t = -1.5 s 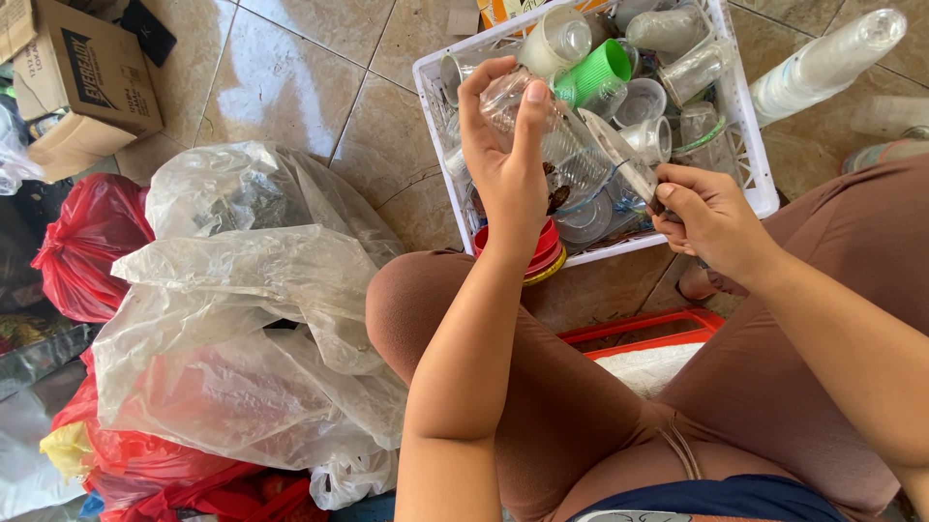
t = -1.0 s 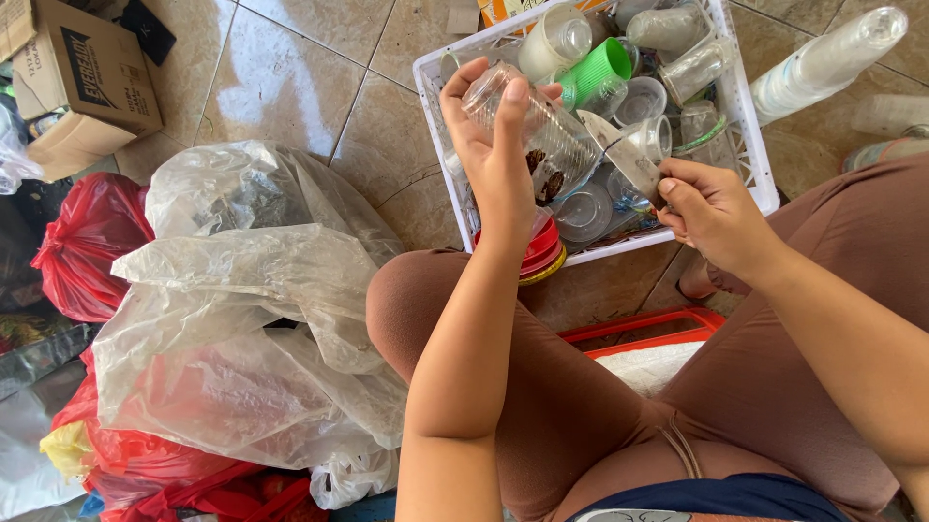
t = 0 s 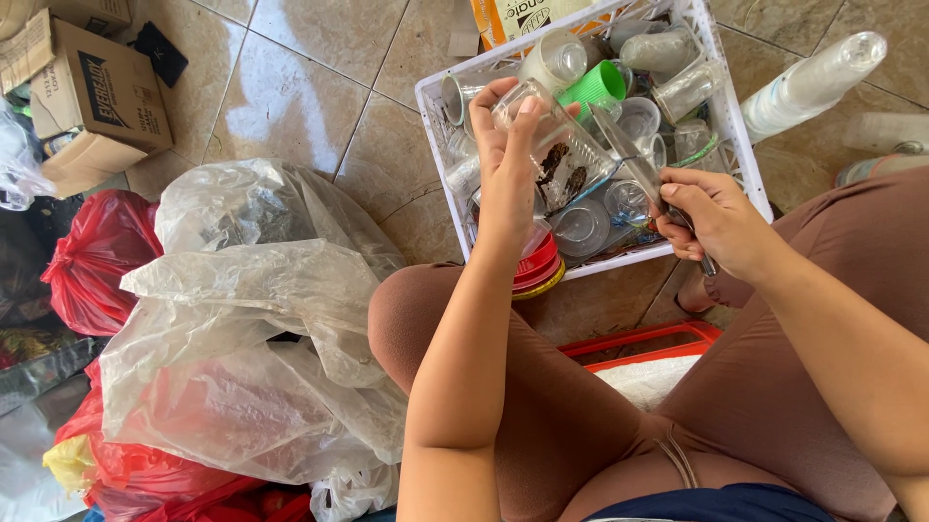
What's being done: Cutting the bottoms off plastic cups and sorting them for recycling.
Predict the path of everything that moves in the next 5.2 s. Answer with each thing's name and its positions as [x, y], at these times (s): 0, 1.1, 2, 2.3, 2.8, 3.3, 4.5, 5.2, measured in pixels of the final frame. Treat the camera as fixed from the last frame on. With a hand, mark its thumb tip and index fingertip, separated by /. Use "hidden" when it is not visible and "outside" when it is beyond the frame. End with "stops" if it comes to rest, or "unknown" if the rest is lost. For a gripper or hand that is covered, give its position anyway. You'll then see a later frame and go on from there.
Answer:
clear ribbed plastic cup with blue rim: [555, 145] [563, 158] [537, 148] [522, 145] [539, 143] [564, 148] [541, 139] [551, 147]
metal kitchen knife: [649, 184] [638, 197] [632, 203] [627, 205] [638, 192] [652, 181] [639, 190] [637, 194]
left hand: [533, 109]/[513, 80] [550, 117]/[531, 83] [521, 107]/[500, 78] [505, 105]/[485, 76] [506, 115]/[495, 75] [546, 110]/[530, 78] [519, 105]/[495, 80] [540, 101]/[513, 76]
right hand: [664, 191]/[653, 210] [652, 205]/[646, 229] [646, 209]/[639, 227] [644, 210]/[640, 227] [650, 198]/[644, 221] [663, 187]/[655, 210] [652, 191]/[646, 213] [645, 199]/[642, 224]

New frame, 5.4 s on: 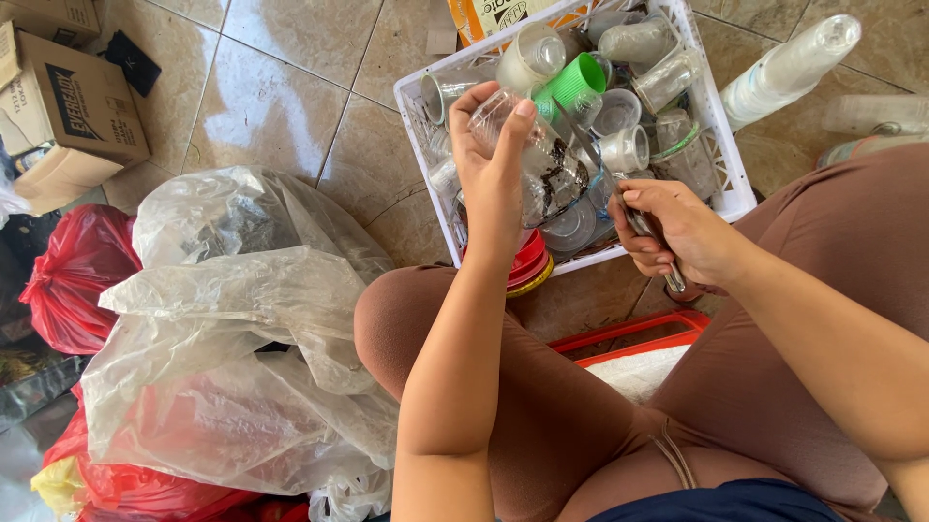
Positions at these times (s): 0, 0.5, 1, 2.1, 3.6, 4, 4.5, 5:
clear ribbed plastic cup with blue rim: [531, 157] [533, 157] [504, 142] [512, 145] [525, 144] [538, 152] [535, 151] [515, 142]
left hand: [526, 112]/[499, 88] [532, 115]/[502, 89] [498, 100]/[465, 77] [503, 102]/[471, 78] [484, 108]/[488, 80] [511, 111]/[512, 84] [501, 107]/[501, 79] [469, 101]/[470, 79]

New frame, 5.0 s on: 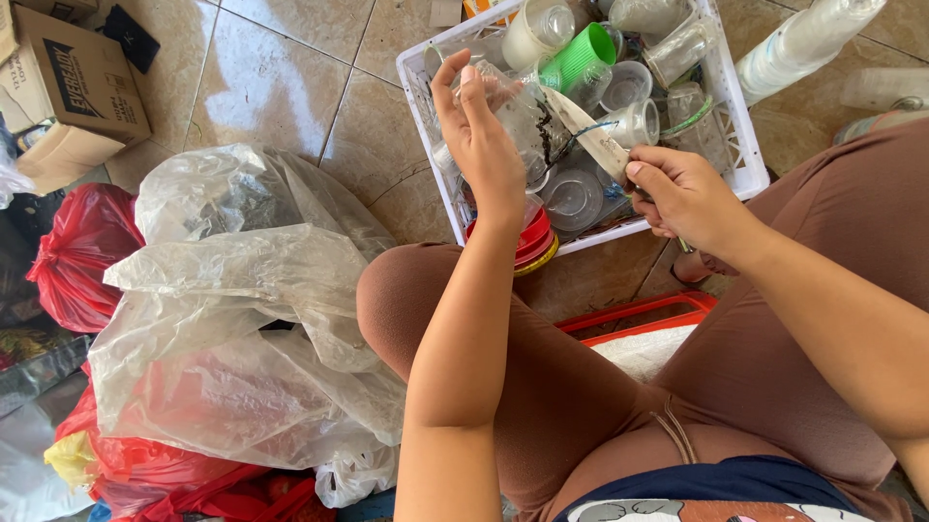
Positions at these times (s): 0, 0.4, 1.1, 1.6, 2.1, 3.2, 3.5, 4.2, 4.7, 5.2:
clear ribbed plastic cup with blue rim: [518, 119] [513, 113] [522, 97] [547, 108] [558, 114] [523, 101] [528, 102] [548, 114] stops
metal kitchen knife: [618, 167] [623, 161] [626, 159] [633, 154] [632, 153] [624, 162] [624, 160] [635, 152] stops
left hand: [470, 76]/[471, 52] [478, 84]/[477, 56] [496, 67]/[481, 25] [528, 72]/[511, 29] [548, 76]/[534, 37] [500, 68]/[486, 34] [513, 70]/[491, 27] [532, 76]/[520, 45] [516, 75]/[506, 47] [522, 74]/[517, 51]
right hand: [631, 172]/[625, 189] [634, 166]/[631, 190] [639, 166]/[631, 188] [642, 159]/[636, 186] [642, 158]/[637, 185] [637, 166]/[636, 191] [638, 166]/[637, 189] [645, 155]/[647, 182] [639, 157]/[639, 183] [644, 153]/[638, 176]

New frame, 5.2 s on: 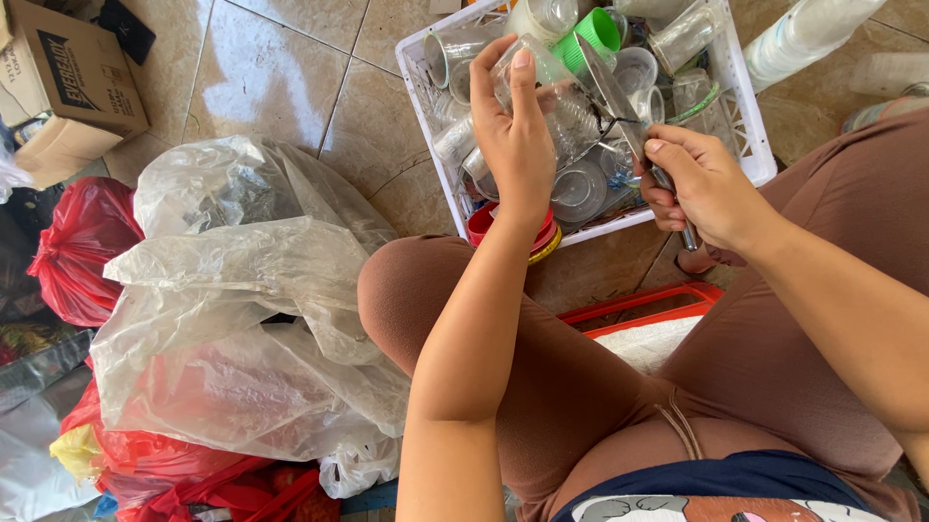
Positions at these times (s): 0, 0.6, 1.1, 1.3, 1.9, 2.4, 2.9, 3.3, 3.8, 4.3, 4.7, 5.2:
clear ribbed plastic cup with blue rim: [547, 103] [539, 115] [530, 114] [540, 116] [544, 109] [521, 98] [523, 92] [506, 85] [487, 86] [503, 93] [509, 93] [470, 90]
metal kitchen knife: [637, 141] [649, 134] [650, 130] [648, 129] [644, 140] [631, 142] [629, 143] [620, 144] [616, 151] [610, 146] [608, 141] [614, 152]
left hand: [523, 65]/[518, 41] [495, 111]/[471, 69] [478, 124]/[460, 77] [494, 123]/[472, 77] [513, 93]/[493, 53] [484, 68]/[464, 36] [499, 63]/[481, 30] [472, 57]/[455, 29] [457, 58]/[445, 32] [479, 58]/[468, 36] [480, 61]/[462, 35] [431, 56]/[415, 40]
right hand: [648, 146]/[642, 169] [657, 147]/[649, 170] [661, 144]/[649, 168] [667, 142]/[648, 167] [660, 143]/[671, 178] [648, 145]/[653, 183] [646, 147]/[648, 182] [638, 149]/[641, 181] [636, 157]/[640, 188] [631, 152]/[636, 180] [630, 144]/[628, 170] [629, 155]/[632, 170]

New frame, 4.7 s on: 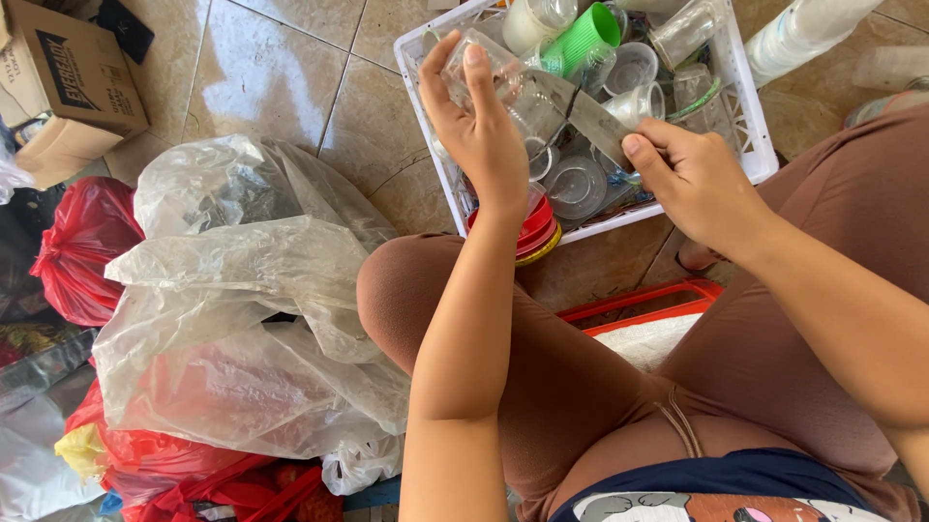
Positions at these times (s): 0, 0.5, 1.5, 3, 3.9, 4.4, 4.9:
clear ribbed plastic cup with blue rim: [508, 91] [469, 88] [473, 92] [482, 89] [483, 102] [478, 99] [507, 102]
metal kitchen knife: [610, 139] [616, 150] [623, 147] [617, 154] [658, 145] [723, 127] [719, 78]
left hand: [478, 58]/[460, 32] [429, 54]/[412, 37] [445, 51]/[406, 51] [461, 45]/[445, 20] [416, 60]/[441, 38] [406, 58]/[430, 34] [450, 63]/[484, 40]
right hand: [631, 142]/[630, 169] [631, 153]/[634, 169] [634, 142]/[638, 177] [636, 153]/[638, 176] [683, 82]/[628, 142] [710, 135]/[744, 118] [671, 124]/[694, 74]

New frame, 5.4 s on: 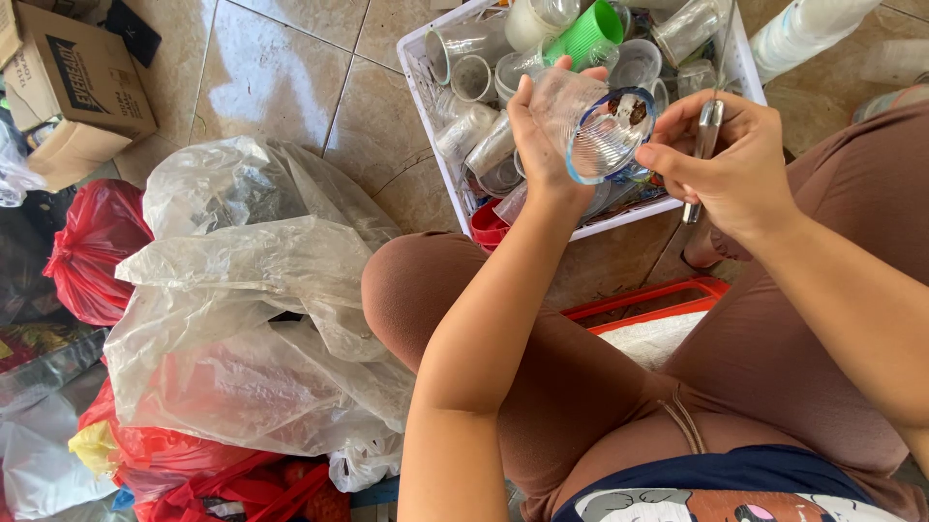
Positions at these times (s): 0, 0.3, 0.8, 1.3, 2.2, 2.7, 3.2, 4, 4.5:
clear ribbed plastic cup with blue rim: [592, 122] [591, 124] [596, 129] [589, 128] [442, 101] [449, 98] [452, 94] [479, 82] [509, 95]
metal kitchen knife: [716, 99] [707, 98] [710, 97] [715, 97] [603, 139] [604, 120] [614, 114] [619, 106] [676, 113]
left hand: [521, 84]/[561, 59] [516, 90]/[552, 58] [527, 100]/[539, 67] [516, 103]/[532, 69] [363, 110]/[382, 68] [367, 105]/[391, 61] [370, 107]/[393, 63] [401, 89]/[424, 58] [438, 51]/[480, 24]
right hand: [645, 157]/[664, 133] [642, 158]/[663, 134] [644, 150]/[675, 138] [654, 140]/[668, 127] [627, 159]/[614, 139] [627, 144]/[619, 125] [634, 133]/[628, 115] [635, 130]/[629, 107] [703, 118]/[699, 86]

